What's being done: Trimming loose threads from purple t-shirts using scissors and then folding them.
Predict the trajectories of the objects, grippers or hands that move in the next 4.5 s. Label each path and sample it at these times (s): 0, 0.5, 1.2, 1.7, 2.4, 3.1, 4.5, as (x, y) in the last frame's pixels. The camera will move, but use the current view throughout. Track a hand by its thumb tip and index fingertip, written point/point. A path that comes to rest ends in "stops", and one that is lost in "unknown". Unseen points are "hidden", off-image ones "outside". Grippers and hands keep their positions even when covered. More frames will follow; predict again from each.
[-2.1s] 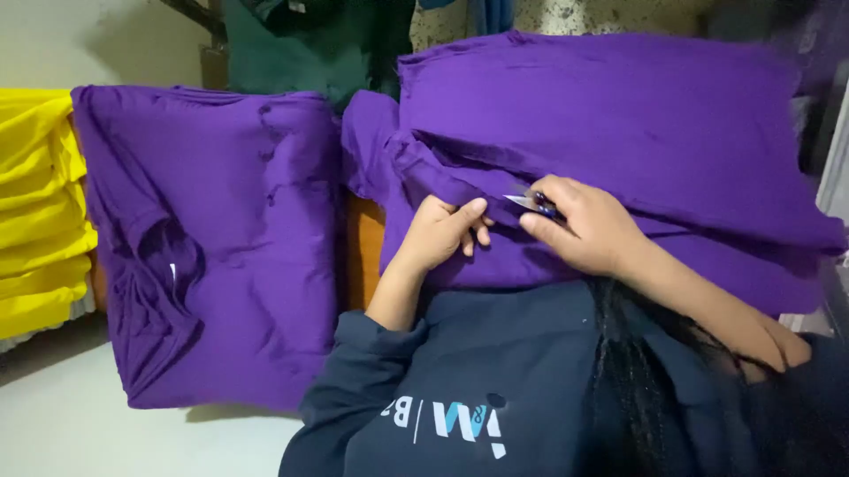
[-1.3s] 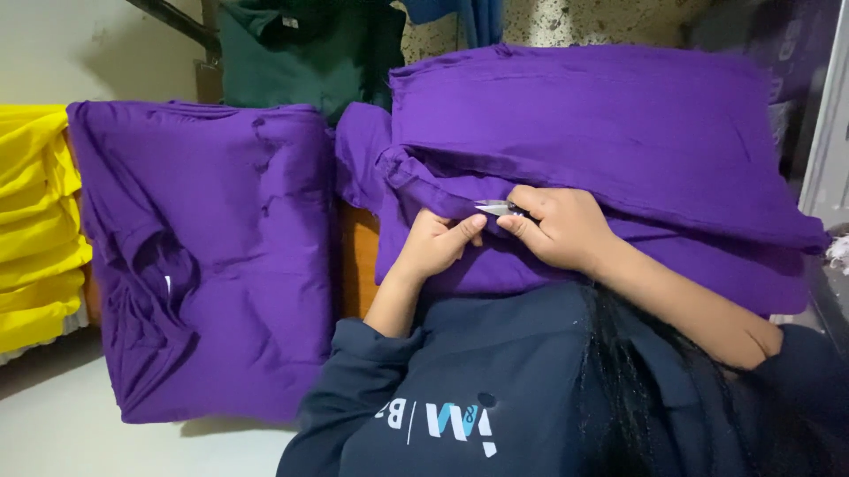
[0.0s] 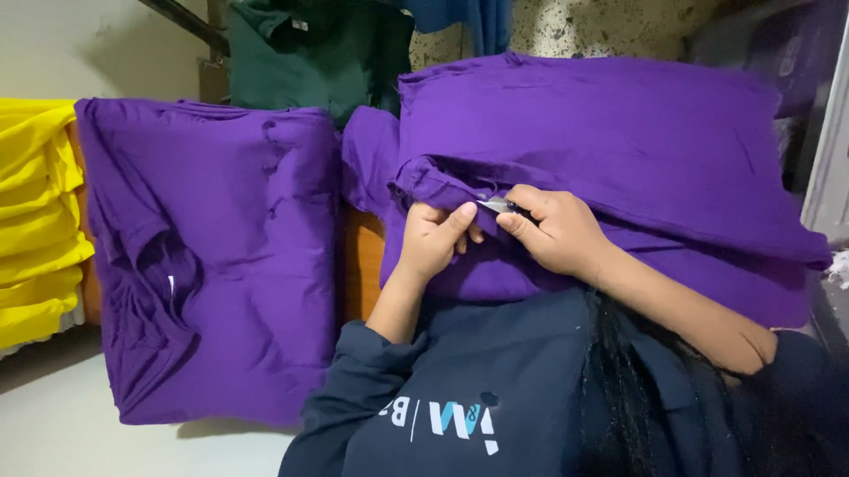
left hand: (470, 207)/(476, 220) (486, 209)/(488, 224) (500, 206)/(497, 218) (501, 211)/(501, 221) (493, 214)/(494, 227) (502, 221)/(478, 235) (502, 226)/(477, 241)

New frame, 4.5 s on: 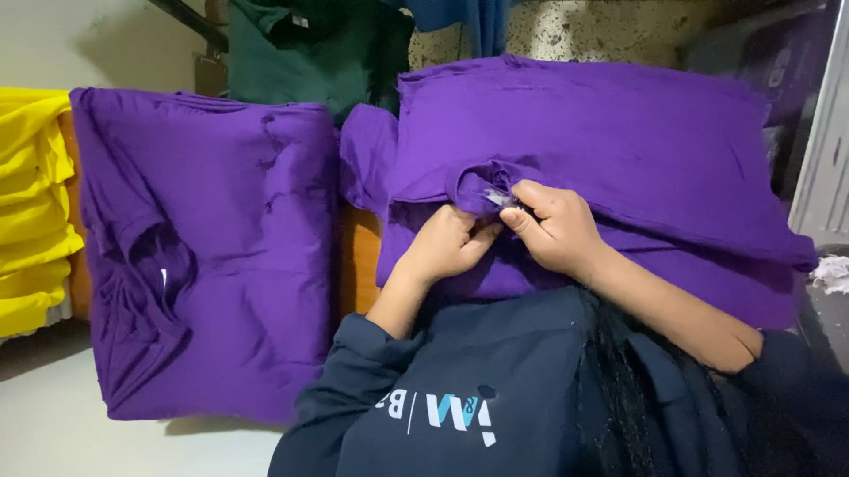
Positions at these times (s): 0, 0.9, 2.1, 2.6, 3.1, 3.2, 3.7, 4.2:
small thread snips: (509, 200) (563, 164) (506, 201) (495, 206) (493, 215) (490, 213) (498, 203) (512, 189)
left hand: (502, 224)/(477, 238) (489, 228)/(472, 233) (451, 199)/(442, 197) (454, 224)/(441, 217) (479, 231)/(465, 221) (482, 232)/(468, 222) (478, 232)/(465, 222) (455, 207)/(445, 180)
right hand: (502, 210)/(514, 210) (501, 199)/(508, 131) (493, 219)/(487, 186) (489, 228)/(498, 195) (495, 233)/(503, 210) (494, 230)/(500, 210) (503, 220)/(512, 205) (488, 203)/(499, 183)

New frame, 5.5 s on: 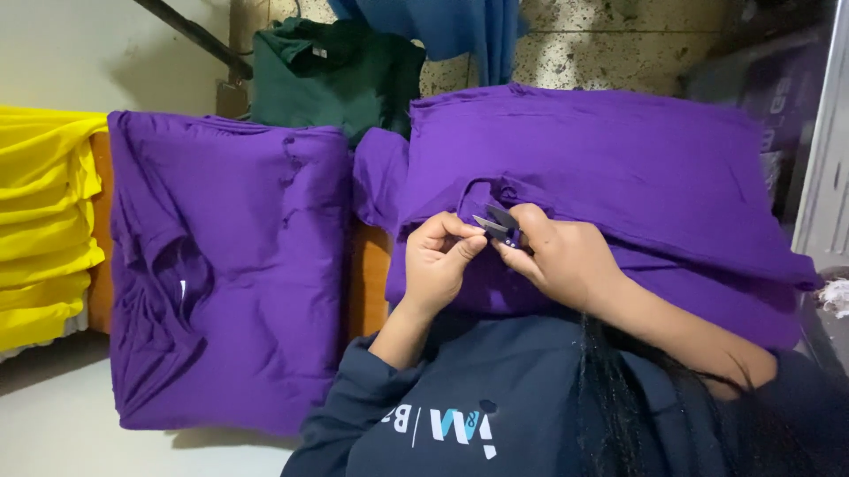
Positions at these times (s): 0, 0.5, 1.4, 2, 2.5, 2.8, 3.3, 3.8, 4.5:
small thread snips: (503, 229) (532, 213) (537, 207) (532, 219) (535, 219) (521, 225) (541, 198) (543, 204) (535, 221)
left hand: (486, 237)/(476, 236) (478, 226)/(474, 220) (447, 205)/(449, 210) (494, 224)/(487, 216) (460, 208)/(464, 216) (476, 208)/(475, 211) (499, 217)/(503, 211) (497, 208)/(500, 197) (493, 216)/(492, 221)
right hand: (503, 251)/(513, 218) (505, 236)/(512, 209) (517, 218)/(514, 217) (512, 223)/(507, 222) (514, 220)/(513, 216) (488, 249)/(503, 204) (520, 212)/(516, 204) (522, 219)/(516, 214) (526, 224)/(511, 225)

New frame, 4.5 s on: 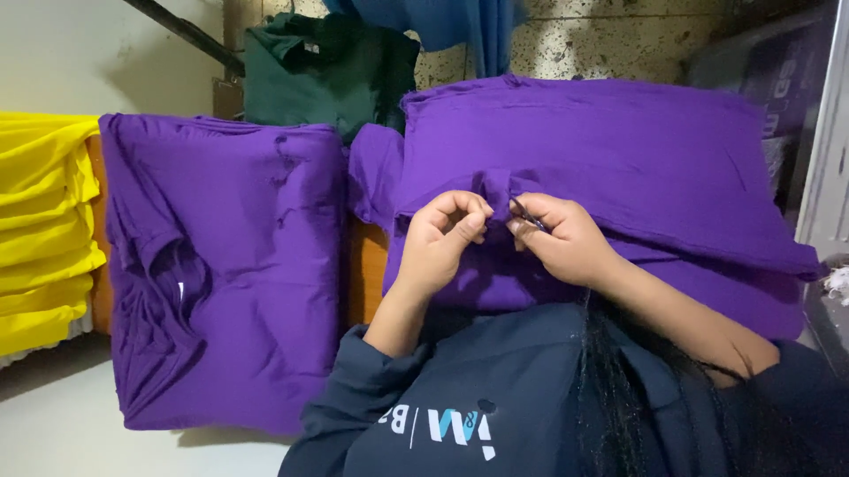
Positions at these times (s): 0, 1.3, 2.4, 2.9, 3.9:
small thread snips: (527, 217) (554, 216) (551, 221) (535, 232) (534, 233)
left hand: (482, 214)/(481, 219) (461, 209)/(464, 216) (440, 208)/(425, 175) (489, 223)/(487, 236) (501, 234)/(495, 240)
right hand: (517, 220)/(502, 222) (522, 228)/(532, 228) (524, 224)/(512, 217) (516, 236)/(506, 234) (541, 254)/(546, 219)

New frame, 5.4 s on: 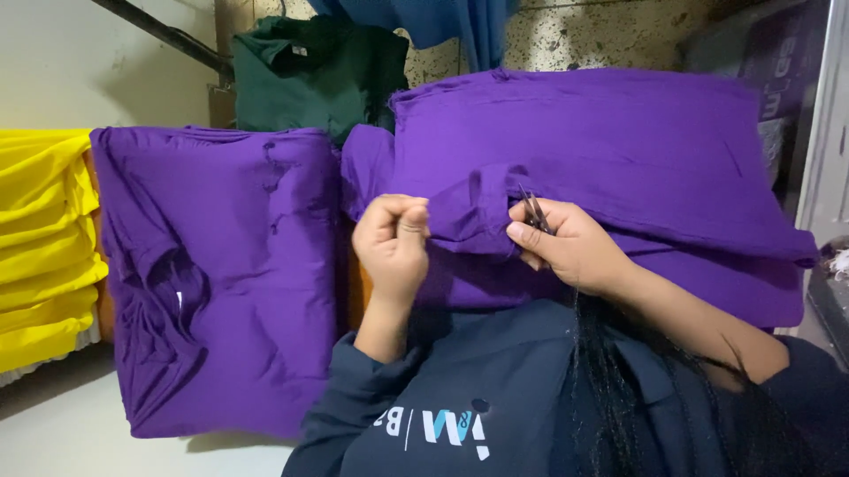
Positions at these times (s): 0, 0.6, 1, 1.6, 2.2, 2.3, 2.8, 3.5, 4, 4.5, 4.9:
small thread snips: (536, 216) (543, 217) (526, 234) (528, 235) (807, 245) (827, 245) outside outside outside outside outside
purple t-shirt: (594, 212) (593, 200) (590, 203) (592, 202) (600, 222) (606, 225) (643, 142) (607, 133) (619, 137) (606, 222) (600, 228)
left hand: (420, 200)/(425, 205) (491, 231)/(483, 222) (491, 239)/(473, 216) (495, 239)/(480, 217) (414, 220)/(419, 197) (434, 211)/(416, 194) (376, 126)/(376, 92) (407, 113)/(419, 96) (408, 123)/(418, 108) (389, 237)/(384, 230) (386, 275)/(387, 262)
right hand: (513, 228)/(504, 232) (519, 230)/(519, 184) (529, 253)/(541, 227) (534, 254)/(539, 231) (760, 263)/(789, 239) (790, 264)/(794, 251) outside (830, 105)/(830, 77) (836, 119)/(840, 102) (843, 253)/outside (815, 297)/(843, 295)

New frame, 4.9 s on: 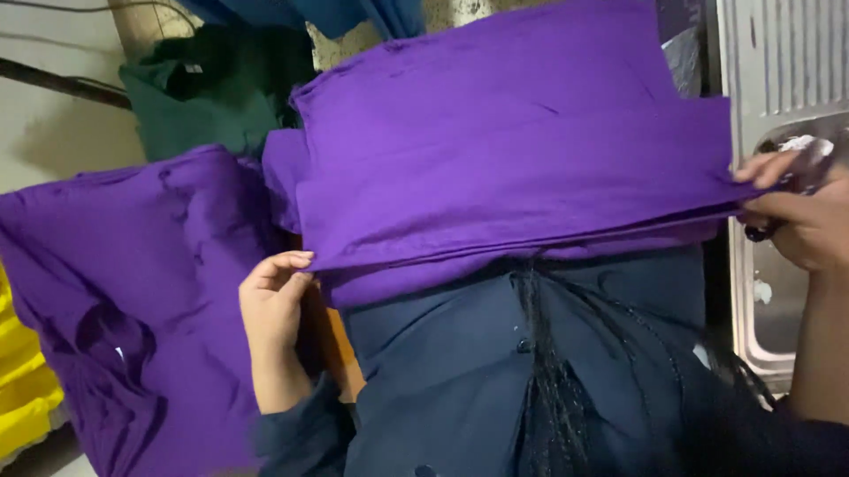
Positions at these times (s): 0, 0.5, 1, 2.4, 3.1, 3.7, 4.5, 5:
small thread snips: (789, 186) (732, 200) (759, 193) (736, 89) (733, 83) (751, 157) (778, 194) (784, 203)
purple t-shirt: (511, 179) (506, 180) (503, 190) (492, 178) (477, 187) (483, 186) (467, 193) (471, 193)
left hand: (308, 279)/(304, 266) (318, 265)/(338, 280) (316, 272)/(295, 256) (303, 169)/(309, 191) (280, 169)/(282, 205) (294, 219)/(289, 243) (309, 264)/(307, 291) (297, 269)/(311, 276)
right hand: (740, 197)/(763, 189) (701, 205)/(707, 191) (706, 203)/(742, 166) (684, 94)/(696, 96) (712, 84)/(706, 82) (719, 157)/(729, 190) (716, 207)/(747, 225) (732, 200)/(767, 213)

